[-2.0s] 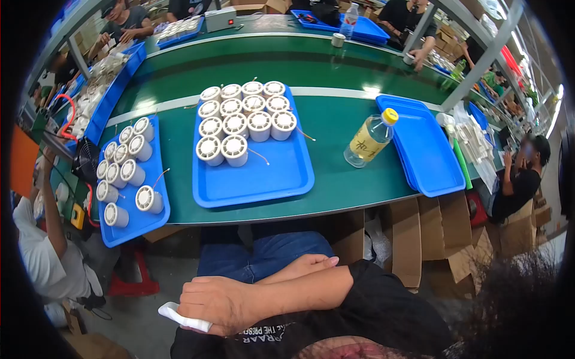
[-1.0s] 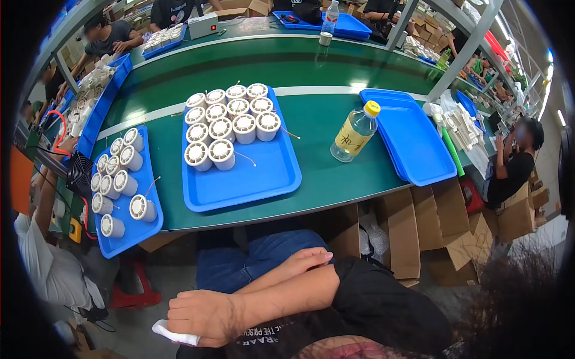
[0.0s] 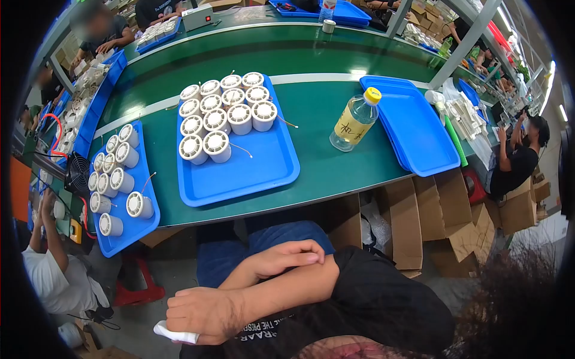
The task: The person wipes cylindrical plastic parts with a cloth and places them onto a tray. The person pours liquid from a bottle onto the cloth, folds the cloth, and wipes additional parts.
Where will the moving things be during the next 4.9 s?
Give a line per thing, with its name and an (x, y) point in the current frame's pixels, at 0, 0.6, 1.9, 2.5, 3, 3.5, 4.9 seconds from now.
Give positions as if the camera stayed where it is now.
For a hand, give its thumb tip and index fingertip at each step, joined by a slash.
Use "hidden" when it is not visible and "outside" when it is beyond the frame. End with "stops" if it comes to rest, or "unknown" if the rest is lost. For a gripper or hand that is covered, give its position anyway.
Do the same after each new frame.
white wiping cloth: (174, 333) (201, 303) (239, 231) (250, 238) (258, 208) (234, 243) (261, 245)
white cylindrical plastic part with wire: (111, 224) (111, 224) (219, 250) (234, 257) (232, 246) (228, 248) (237, 242)
left hand: (315, 256)/(325, 262) (222, 252)/(232, 264) (218, 270)/(207, 253) (231, 260)/(226, 240) (240, 264)/(221, 233) (238, 259)/(221, 235) (245, 268)/(218, 231)
right hand: (184, 340)/(176, 330) (208, 313)/(197, 302) (239, 227)/(229, 228) (249, 238)/(243, 242) (270, 203)/(258, 198) (243, 259)/(230, 230) (269, 236)/(245, 238)

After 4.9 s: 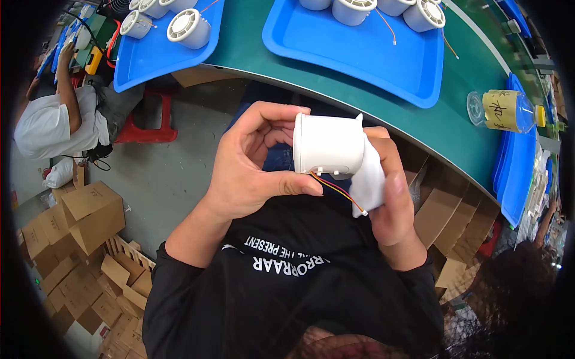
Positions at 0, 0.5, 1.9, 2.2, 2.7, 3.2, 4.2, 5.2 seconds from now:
white wiping cloth: (368, 175) (395, 136) (350, 172) (354, 189) (347, 188) (349, 187) (413, 134) (402, 121)
white cylindrical plastic part with wire: (328, 144) (331, 153) (312, 157) (332, 158) (328, 153) (330, 154) (354, 141) (405, 26)
left hand: (320, 193)/(304, 110) (324, 192)/(310, 115) (295, 179)/(312, 133) (318, 190)/(320, 120) (318, 197)/(317, 113) (315, 188)/(317, 115) (362, 166)/(395, 90) (399, 97)/(415, 96)
right hand: (397, 175)/(341, 145) (415, 149)/(394, 120) (360, 142)/(337, 161) (345, 187)/(358, 175) (341, 179)/(353, 167) (348, 176)/(359, 164) (414, 163)/(416, 122) (412, 149)/(419, 110)

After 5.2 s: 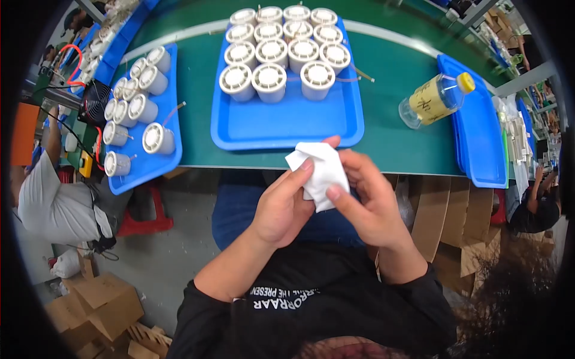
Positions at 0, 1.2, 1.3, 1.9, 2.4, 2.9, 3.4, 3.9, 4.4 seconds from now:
white wiping cloth: (319, 172) (247, 179) (243, 178) (251, 197) (243, 184) (247, 185) (249, 186) (249, 188) (245, 183)
clear bottle with yellow cap and label: (434, 101) (342, 182) (343, 183) (302, 208) (371, 177) (394, 188) (408, 198) (408, 189) (405, 172)
left hand: (308, 157)/(332, 144) (231, 175)/(249, 154) (225, 174)/(245, 155) (226, 183)/(253, 162) (212, 173)/(245, 150) (216, 171)/(249, 148) (217, 172)/(251, 148) (216, 171)/(254, 147) (210, 167)/(245, 142)
right hand: (331, 190)/(328, 159) (374, 225)/(372, 158) (378, 239)/(391, 169) (276, 301)/(354, 90) (366, 293)/(416, 96) (378, 300)/(459, 112) (451, 338)/(457, 136) (442, 320)/(461, 135) (425, 292)/(453, 98)

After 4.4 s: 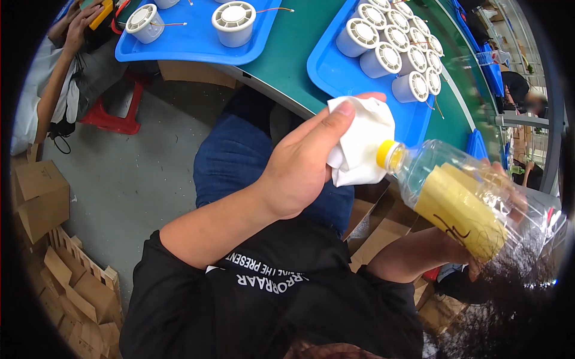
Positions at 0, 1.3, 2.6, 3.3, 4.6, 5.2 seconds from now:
white wiping cloth: (362, 141) (383, 142) (414, 157) (403, 157) (394, 152) (335, 162)
clear bottle with yellow cap and label: (467, 205) (457, 189) (465, 201) (462, 202) (479, 156) (479, 156)
left hand: (343, 100)/(378, 101) (379, 106)/(399, 108) (419, 127)/(425, 134) (406, 124)/(417, 132) (399, 141)/(404, 135) (282, 31)/outside
right hand: (478, 284)/(515, 184) (467, 229)/(499, 162) (484, 238)/(497, 180) (481, 250)/(500, 175) (448, 165)/(466, 140) (351, 161)/(330, 146)

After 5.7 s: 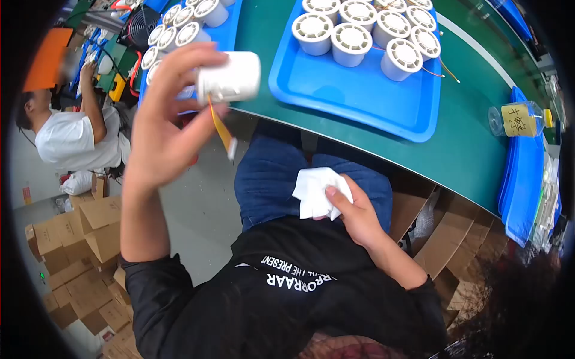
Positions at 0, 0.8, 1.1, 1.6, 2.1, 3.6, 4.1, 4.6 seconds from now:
white wiping cloth: (321, 192) (328, 177) (303, 241) (407, 155) (352, 193) (380, 178) (420, 174) (419, 137)
white cylindrical plastic part with wire: (229, 76) (327, 196) (330, 247) (345, 170) (326, 188) (353, 175) (370, 166) (389, 143)
left hand: (222, 106)/(222, 58) (321, 219)/(327, 168) (307, 260)/(331, 224) (332, 203)/(321, 134) (312, 207)/(317, 153) (336, 203)/(348, 147) (347, 185)/(360, 113) (381, 163)/(397, 104)
right hand: (329, 186)/(318, 188) (316, 226)/(336, 175) (348, 200)/(305, 229) (421, 167)/(408, 151) (350, 197)/(332, 180) (390, 172)/(370, 166) (468, 172)/(426, 145) (422, 162)/(419, 127)

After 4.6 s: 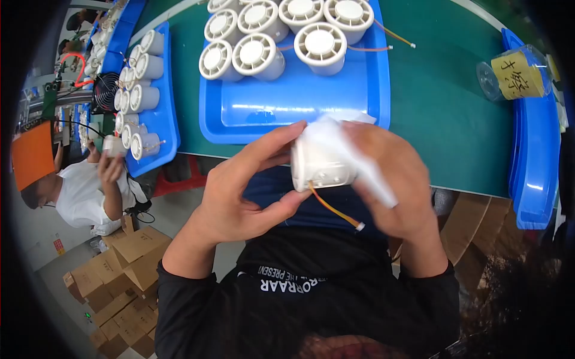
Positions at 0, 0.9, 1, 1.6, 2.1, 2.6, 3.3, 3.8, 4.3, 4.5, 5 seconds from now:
white wiping cloth: (346, 153) (402, 129) (402, 129) (239, 243) (188, 312) (204, 323) (268, 270) (255, 282) (263, 282) (278, 278) (256, 215)
white cylindrical plastic part with wire: (322, 162) (348, 47) stops
white cylindrical plastic part with wire: (145, 144) (147, 144) (145, 146) (209, 199) (227, 204) (237, 202) (235, 200) (238, 201) stops
left hand: (303, 194)/(298, 125) (144, 139)/(126, 131) (141, 148)/(127, 142) (165, 226)/(179, 173) (189, 224)/(204, 183) (205, 228)/(216, 182) (210, 228)/(213, 183) (213, 229)/(217, 184) (220, 232)/(216, 186) (222, 229)/(219, 185) (226, 230)/(211, 191)
right hand: (353, 186)/(348, 137) (441, 131)/(413, 110) (441, 127)/(417, 106) (257, 258)/(236, 208) (195, 313)/(189, 274) (198, 260)/(208, 209) (232, 217)/(245, 183) (234, 209)/(241, 188) (255, 250)/(253, 239) (256, 245)/(253, 237) (260, 226)/(262, 198)

